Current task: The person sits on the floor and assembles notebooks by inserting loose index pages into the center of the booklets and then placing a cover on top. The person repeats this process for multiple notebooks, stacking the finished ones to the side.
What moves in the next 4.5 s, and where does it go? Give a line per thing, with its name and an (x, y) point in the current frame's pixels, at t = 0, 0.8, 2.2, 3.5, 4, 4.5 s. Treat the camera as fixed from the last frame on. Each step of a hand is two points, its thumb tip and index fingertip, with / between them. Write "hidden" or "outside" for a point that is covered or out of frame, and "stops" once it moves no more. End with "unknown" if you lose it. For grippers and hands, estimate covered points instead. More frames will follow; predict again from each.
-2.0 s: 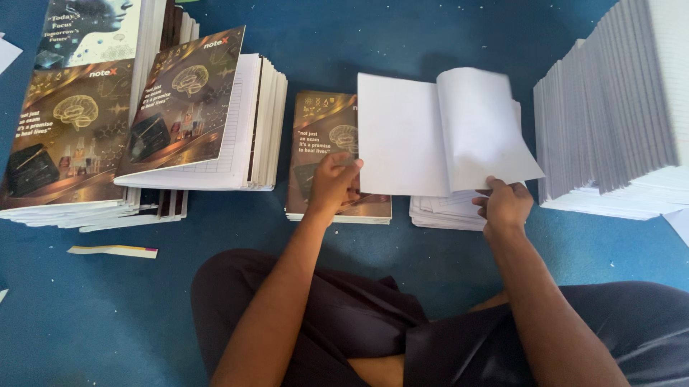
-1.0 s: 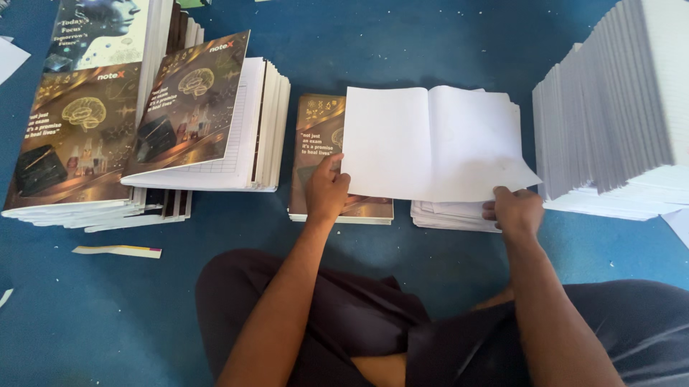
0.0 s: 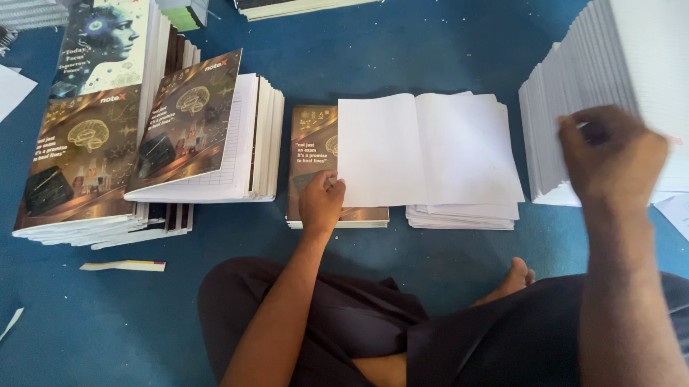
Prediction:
folded white index sheet: (424, 149) (422, 149) (437, 173) (437, 173) (380, 148) (403, 152)
bundle of ruled pages: (657, 65) outside (461, 124) (429, 124) (471, 118) (480, 129)
left hand: (343, 181)/(337, 174) (341, 183)/(338, 173) (401, 136)/(389, 83) (373, 116)/(377, 110) (363, 178)/(332, 168) (354, 201)/(324, 170)
right hand: (569, 125)/(582, 128) (622, 130)/(663, 104) (552, 114)/(553, 97) (461, 169)/(454, 150) (487, 149)/(492, 132) (500, 154)/(505, 136)

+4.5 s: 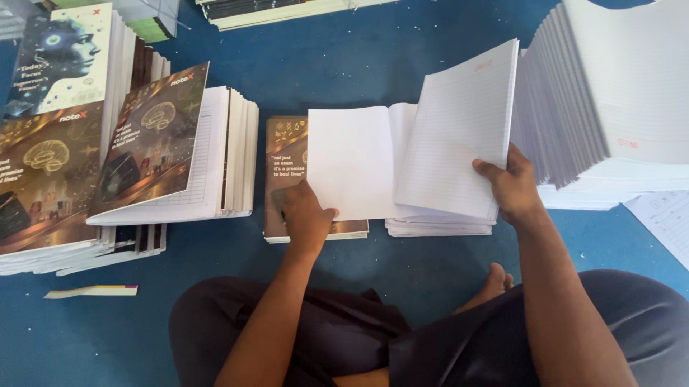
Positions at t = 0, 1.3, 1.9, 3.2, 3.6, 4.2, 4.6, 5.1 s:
folded white index sheet: (382, 163) (383, 162) (386, 148) (412, 176) (408, 177) (399, 169) stops
bundle of ruled pages: (458, 138) (445, 154) (445, 156) (422, 93) (409, 92) hidden hidden hidden
left hand: (336, 213)/(305, 182) (374, 192)/(354, 171) (364, 194)/(359, 175) (356, 186)/(357, 169) (357, 186)/(359, 165) (350, 181)/(349, 161) (347, 179)/(346, 160) (344, 179)/(344, 159)
right hand: (478, 163)/(481, 144) (461, 175)/(469, 161) (466, 173)/(475, 162) (444, 184)/(448, 165) (437, 181)/(434, 169) (433, 181)/(430, 171) (432, 186)/(428, 173) (431, 187)/(426, 174)

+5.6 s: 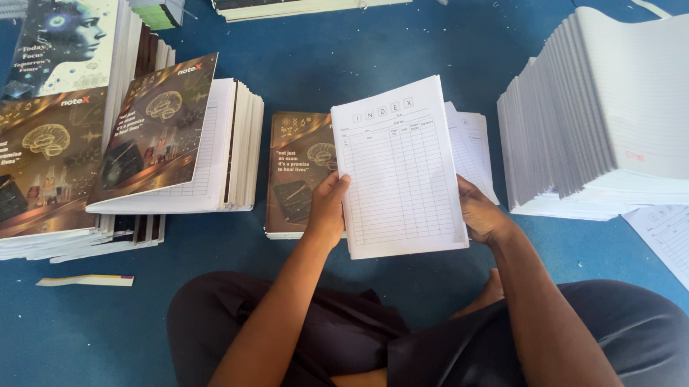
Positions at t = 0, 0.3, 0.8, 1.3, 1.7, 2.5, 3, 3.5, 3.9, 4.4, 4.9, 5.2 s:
folded white index sheet: (398, 170) (398, 170) (391, 171) (392, 174) (397, 177) (432, 160) (440, 164) (439, 165) (433, 166) (408, 173) (421, 170) (414, 169)
brown noteX notebook cover: (307, 171) (307, 171) (307, 171) (307, 171) (307, 171) (307, 171) (307, 171) (319, 173) (318, 171) (321, 159) (350, 176) (341, 172)
left hand: (346, 176)/(357, 168) (347, 176)/(357, 174) (351, 174)/(361, 170) (349, 172)/(363, 167) (354, 176)/(364, 172) (359, 195)/(354, 190) (344, 236)/(344, 219) (338, 205)/(333, 210) (332, 192)/(325, 195) (347, 191)/(335, 193) (374, 205)/(367, 199) (334, 190)/(290, 175)
right hand: (432, 189)/(430, 174) (430, 190)/(429, 174) (424, 186)/(424, 181) (453, 162)/(423, 173) (439, 178)/(418, 173) (453, 176)/(457, 164) (461, 181)/(467, 169) (461, 182)/(467, 171) (455, 184)/(462, 175) (431, 189)/(435, 180) (413, 190)/(414, 183) (411, 191)/(411, 181)

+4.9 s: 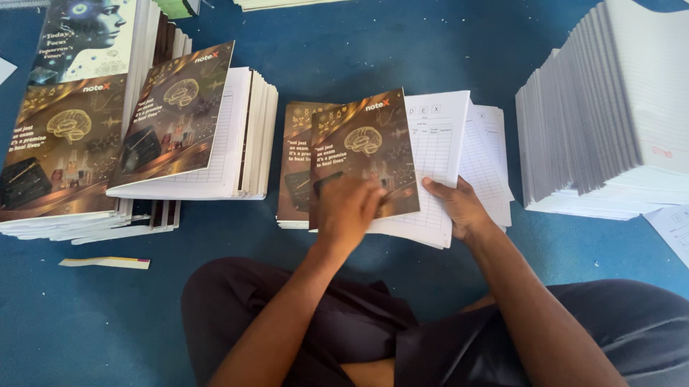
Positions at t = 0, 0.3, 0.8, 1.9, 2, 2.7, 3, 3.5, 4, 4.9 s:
folded white index sheet: (433, 161) (426, 161) (444, 133) hidden hidden hidden hidden hidden hidden hidden
brown noteX notebook cover: (363, 159) (354, 158) (368, 153) (387, 165) (387, 165) (390, 161) (393, 160) (392, 159) (394, 155) (376, 158)
left hand: (385, 195)/(378, 188) (345, 180)/(302, 164) (338, 170)/(310, 142) (346, 174)/(328, 142) (346, 175)/(328, 142) (348, 175)/(330, 145) (352, 174)/(335, 143) (353, 177)/(351, 162) (355, 175)/(354, 163) (337, 171)/(336, 157)
right hand: (424, 182)/(426, 175) (423, 182)/(423, 172) (430, 177)/(427, 167) (421, 189)/(419, 173) (421, 189)/(419, 174) (425, 191)/(435, 176) (420, 202)/(431, 178) (416, 212)/(430, 178) (435, 181)/(426, 175) (424, 173)/(415, 161)

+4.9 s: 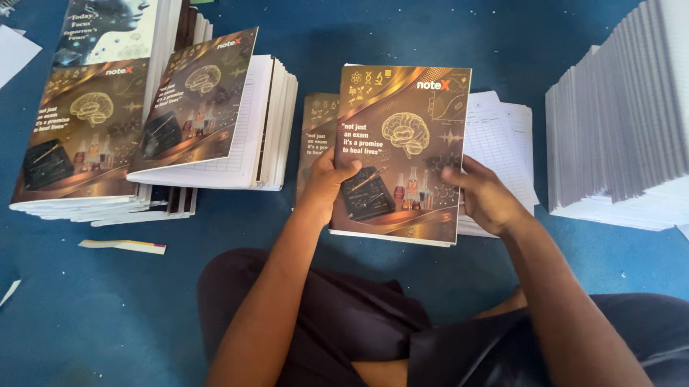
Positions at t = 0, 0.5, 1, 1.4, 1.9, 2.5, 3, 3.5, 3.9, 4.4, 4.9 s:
brown noteX notebook cover: (401, 153) (385, 122) (233, 53) (177, 74) (214, 112) (206, 110) (202, 108) stops
folded white index sheet: (494, 140) (494, 140) (494, 140) (494, 140) (494, 140) (494, 140) (494, 140) (494, 140) (494, 140) (474, 153) (478, 151)
left hand: (359, 164)/(357, 150) (300, 135)/(326, 134) (316, 151)/(330, 157) (310, 142)/(326, 144) (334, 150)/(335, 150) (327, 152)/(340, 156) (325, 146)/(333, 146) (342, 149)/(348, 149) (373, 166)/(375, 159) (393, 194)/(398, 181) (390, 195)/(396, 182)
right hand: (449, 170)/(438, 157) (429, 159)/(424, 139) (285, 82)/(282, 65) (222, 95)/(221, 82) (242, 127)/(245, 117) (240, 128)/(261, 118) (236, 113)/(262, 120) (343, 116)/(358, 105) (438, 165)/(455, 149) (478, 199)/(535, 196) (476, 199)/(503, 211)

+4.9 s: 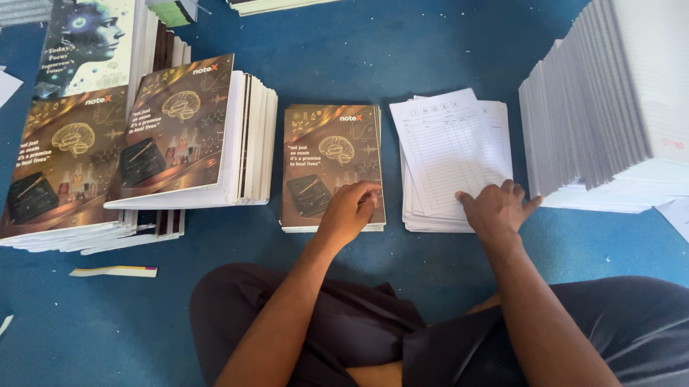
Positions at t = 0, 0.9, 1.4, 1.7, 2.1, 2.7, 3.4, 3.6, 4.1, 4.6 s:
folded white index sheet: (451, 153) (427, 150) (414, 153) (414, 154) (414, 155) (420, 160) stops
bundle of ruled pages: (660, 77) (660, 77) (660, 77) (660, 77) (660, 77) (660, 77) (660, 77) outside outside outside
left hand: (373, 200)/(378, 187) (354, 170)/(359, 169) (358, 185)/(338, 169) (353, 179)/(342, 172) (347, 188)/(336, 166) (337, 181)/(326, 171) (336, 178)/(332, 171) (335, 178)/(332, 172) (333, 179)/(331, 172) (332, 177)/(327, 164)
right hand: (459, 197)/(487, 207) (405, 204)/(405, 189) (411, 185)/(412, 171) (425, 189)/(419, 170) (429, 189)/(442, 171) (436, 182)/(450, 165) (613, 117)/(652, 99) (630, 120)/(647, 98) (648, 100)/(659, 86) (634, 103)/(642, 99)

